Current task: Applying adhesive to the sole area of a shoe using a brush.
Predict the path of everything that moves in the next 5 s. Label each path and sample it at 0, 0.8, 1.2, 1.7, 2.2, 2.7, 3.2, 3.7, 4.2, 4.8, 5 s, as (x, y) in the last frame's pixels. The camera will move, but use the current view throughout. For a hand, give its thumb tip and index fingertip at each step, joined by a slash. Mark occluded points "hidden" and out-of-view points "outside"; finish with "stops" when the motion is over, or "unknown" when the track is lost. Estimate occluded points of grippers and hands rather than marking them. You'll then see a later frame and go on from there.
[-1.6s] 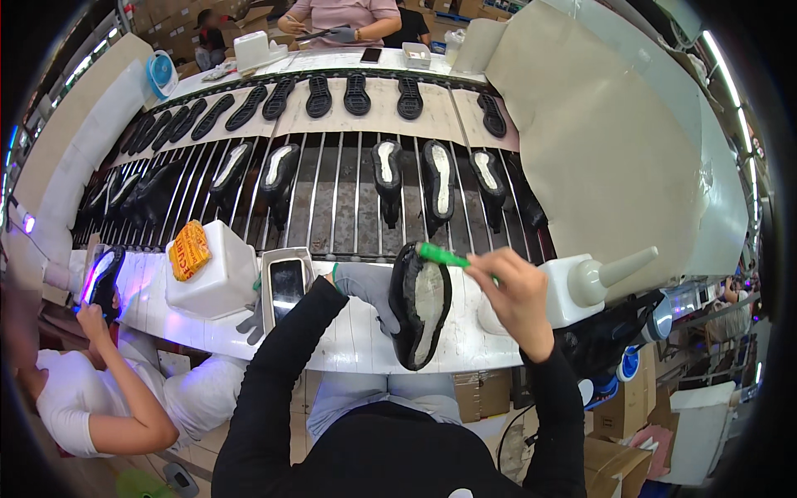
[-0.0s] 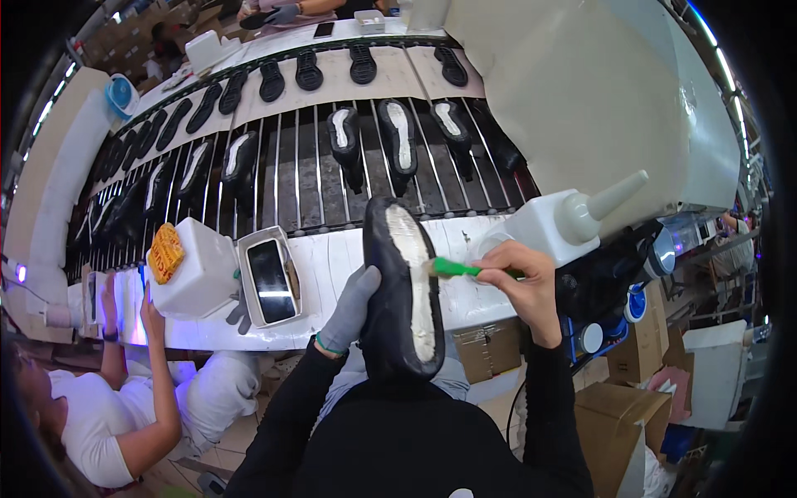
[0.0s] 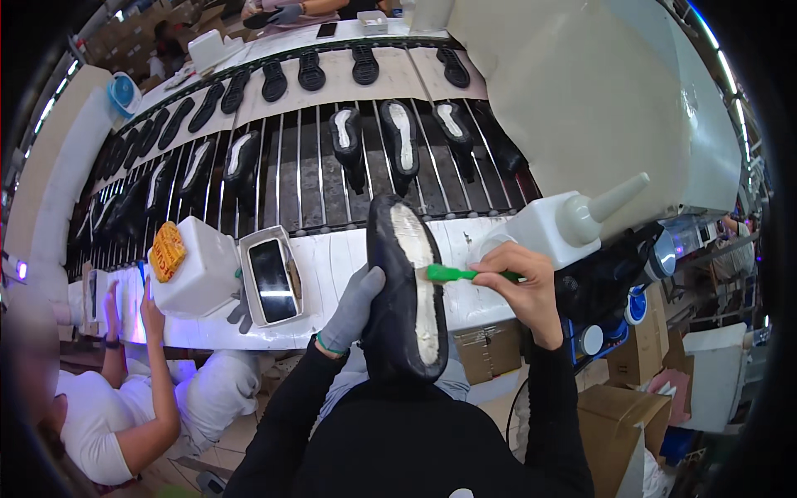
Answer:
green toothbrush: (463, 274) (442, 237) (446, 332) (442, 322) (442, 316) (442, 320) (424, 299) (407, 282) (451, 268) (455, 290) (459, 293)
black ankle boot: (406, 289) (412, 285) (393, 273) (387, 267) (389, 273) (409, 310) (409, 339) (399, 318) (370, 272) (327, 247) (285, 181)
left hand: (375, 264)/(400, 260) (399, 282)/(405, 258) (367, 259)/(384, 244) (354, 247)/(374, 249) (358, 244)/(380, 249) (395, 263)/(424, 274) (429, 330)/(437, 336) (418, 294)/(425, 282) (374, 300)/(344, 255) (327, 276)/(332, 248) (285, 207)/(277, 179)
right hand: (480, 273)/(481, 266) (458, 241)/(465, 232) (460, 325)/(461, 313) (455, 311)/(459, 301) (455, 315)/(458, 303) (453, 320)/(458, 307) (436, 300)/(440, 286) (425, 280)/(433, 268) (456, 272)/(452, 278) (466, 291)/(450, 297) (464, 290)/(453, 297)

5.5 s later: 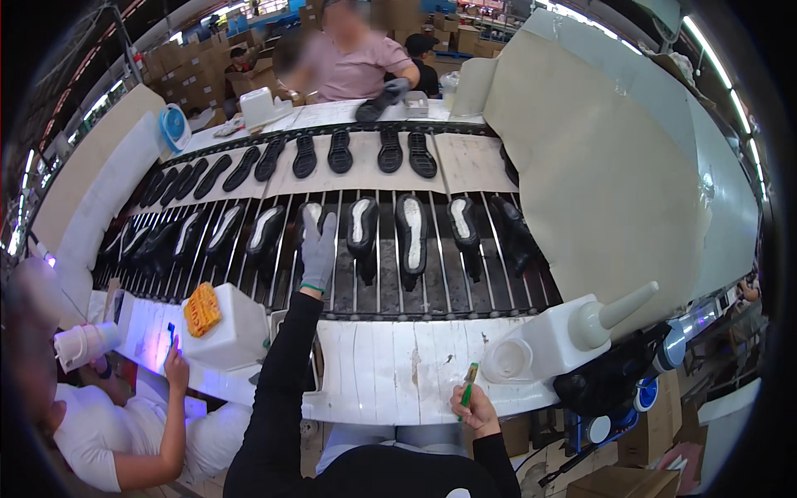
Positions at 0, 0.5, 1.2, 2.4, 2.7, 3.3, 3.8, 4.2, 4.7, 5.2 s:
green toothbrush: (470, 387) (460, 395) (460, 391) (509, 373) (514, 372) (433, 406) (418, 409) (445, 362) (427, 394) (403, 442)
black ankle boot: (313, 232) (291, 236) stops
black ankle boot: (412, 237) (412, 237) (404, 258) (426, 354) (413, 379) (391, 408) (399, 416) (398, 413) (398, 413) (399, 405)
left hand: (326, 218)/(303, 208) (383, 196)/(390, 199) (392, 214)/(400, 221) (438, 353)/(416, 340) (417, 385)/(422, 365) (397, 409)/(371, 389) (404, 419)/(376, 398) (412, 412)/(376, 403) (410, 412)/(377, 400) (408, 406)/(385, 384)
right hand: (471, 385)/(457, 394) (464, 389)/(453, 397) (459, 393)/(451, 391) (514, 386)/(520, 387) (520, 386)/(517, 386) (444, 418)/(442, 404) (429, 421)/(426, 409) (452, 374)/(454, 367) (439, 407)/(437, 398) (419, 449)/(412, 435)

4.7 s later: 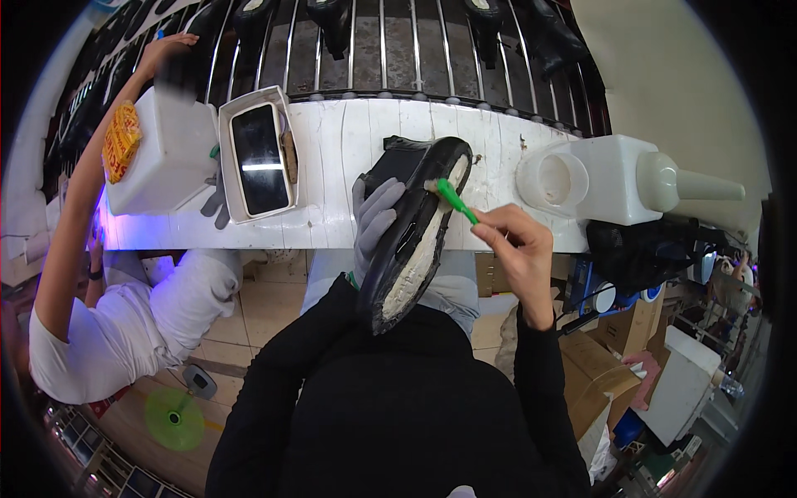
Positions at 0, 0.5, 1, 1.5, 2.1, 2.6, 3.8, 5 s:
green toothbrush: (461, 207) (434, 286) (490, 237) (479, 236) (506, 104) (555, 160) (546, 229) (576, 211)
black ankle boot: (412, 232) (414, 224) (420, 258) (445, 205) (447, 149) (414, 139) (472, 204) (490, 229)
left hand: (432, 231)/(389, 212) (436, 224)/(409, 185) (447, 263)/(445, 202) (437, 251)/(468, 177) (412, 191)/(438, 167) (397, 196)/(424, 133) (454, 156)/(470, 159) (493, 205)/(493, 174)
right hand: (477, 228)/(475, 215) (455, 298)/(452, 277) (497, 265)/(501, 246) (501, 251)/(508, 226) (541, 137)/(543, 122) (575, 190)/(574, 168) (568, 244)/(574, 224) (598, 230)/(607, 211)

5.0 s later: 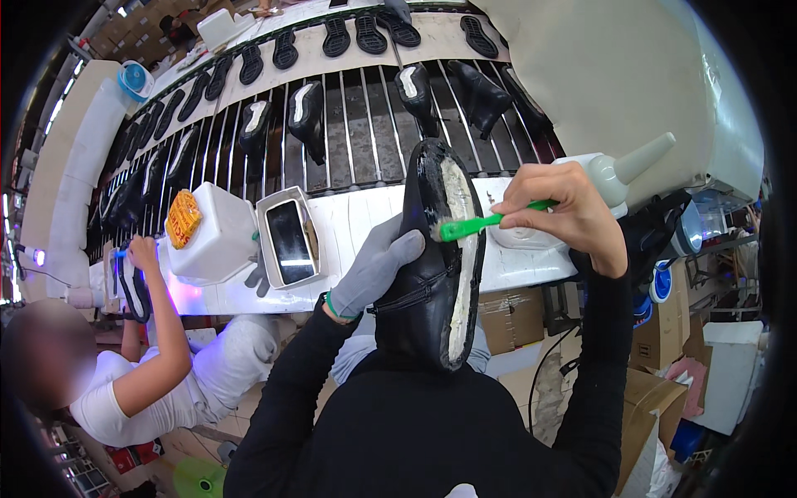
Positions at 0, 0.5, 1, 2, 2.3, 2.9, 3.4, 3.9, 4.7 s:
green toothbrush: (483, 223) (475, 278) (477, 300) (469, 274) (466, 276) (447, 262) (465, 280) (526, 266) (536, 242)
black ankle boot: (435, 255) (427, 246) (423, 245) (428, 312) (429, 322) (416, 291) (421, 277) (394, 233) (344, 152)
left hand: (420, 234)/(436, 221) (405, 216)/(424, 207) (401, 206)/(424, 214) (465, 300)/(474, 291) (456, 309)/(463, 308) (431, 248)/(450, 257) (416, 220)/(443, 232) (404, 241)/(381, 203) (354, 183)/(340, 151)
right hand: (507, 230)/(508, 214) (497, 279)/(496, 267) (495, 296)/(494, 286) (479, 275)/(478, 262) (475, 276)/(475, 261) (461, 264)/(460, 255) (480, 279)/(477, 270) (533, 272)/(527, 262) (538, 250)/(534, 255)

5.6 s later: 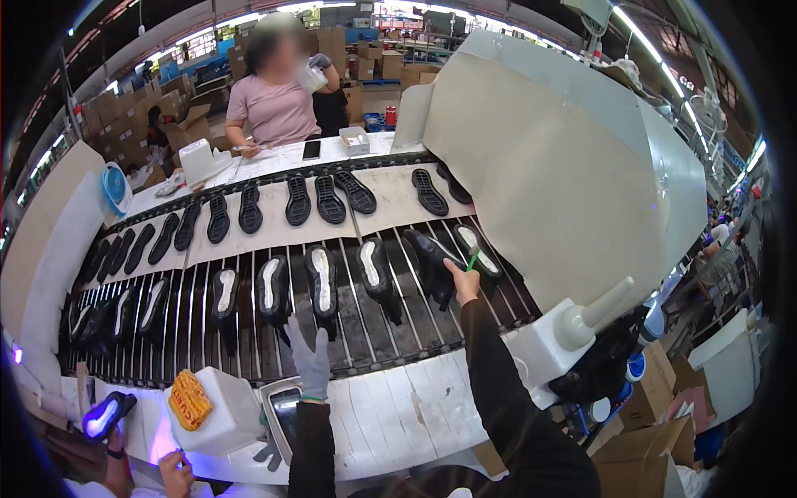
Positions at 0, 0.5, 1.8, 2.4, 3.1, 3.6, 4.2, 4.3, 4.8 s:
green toothbrush: (473, 259) (501, 239) (508, 377) (435, 472) (444, 389) (443, 392) (447, 476) (453, 455) (459, 451)
black ankle boot: (432, 265) (437, 275) (385, 450) (413, 451) (417, 451) (415, 448) (416, 445) (417, 445) (421, 441)
left hand: (322, 331)/(289, 316) (376, 348)/(358, 319) (417, 453)/(376, 432) (427, 447)/(390, 442) (439, 448)/(400, 449) (439, 448)/(395, 449) (434, 448)/(408, 436) (439, 451)/(413, 436) (441, 442)/(420, 424)
right hand: (444, 262)/(455, 270) (463, 274)/(474, 263) (515, 389)/(518, 384) (447, 473)/(446, 466) (457, 395)/(460, 395) (455, 400)/(460, 403) (460, 475)/(459, 469) (463, 464)/(462, 458) (469, 458)/(467, 449)

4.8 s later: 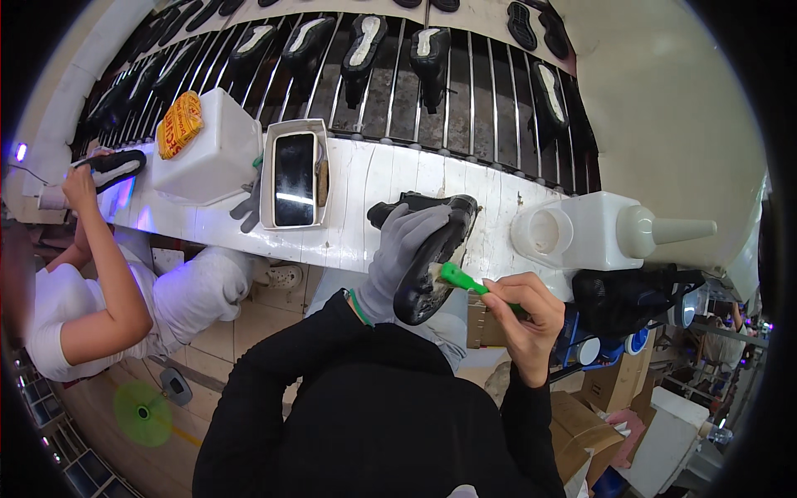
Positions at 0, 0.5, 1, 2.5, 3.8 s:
green toothbrush: (473, 285) (484, 288) (482, 280) (490, 246) (544, 252)
black ankle boot: (431, 253) (436, 257) (433, 260) (444, 242) (413, 242)
left hand: (455, 264)/(446, 220) (462, 266)/(461, 218) (455, 276)/(465, 219) (434, 289)/(470, 222) (393, 195)/(425, 208)
right hand: (478, 302)/(484, 287) (500, 297)/(507, 283) (496, 293)/(501, 280) (504, 266)/(513, 253) (548, 270)/(544, 269)

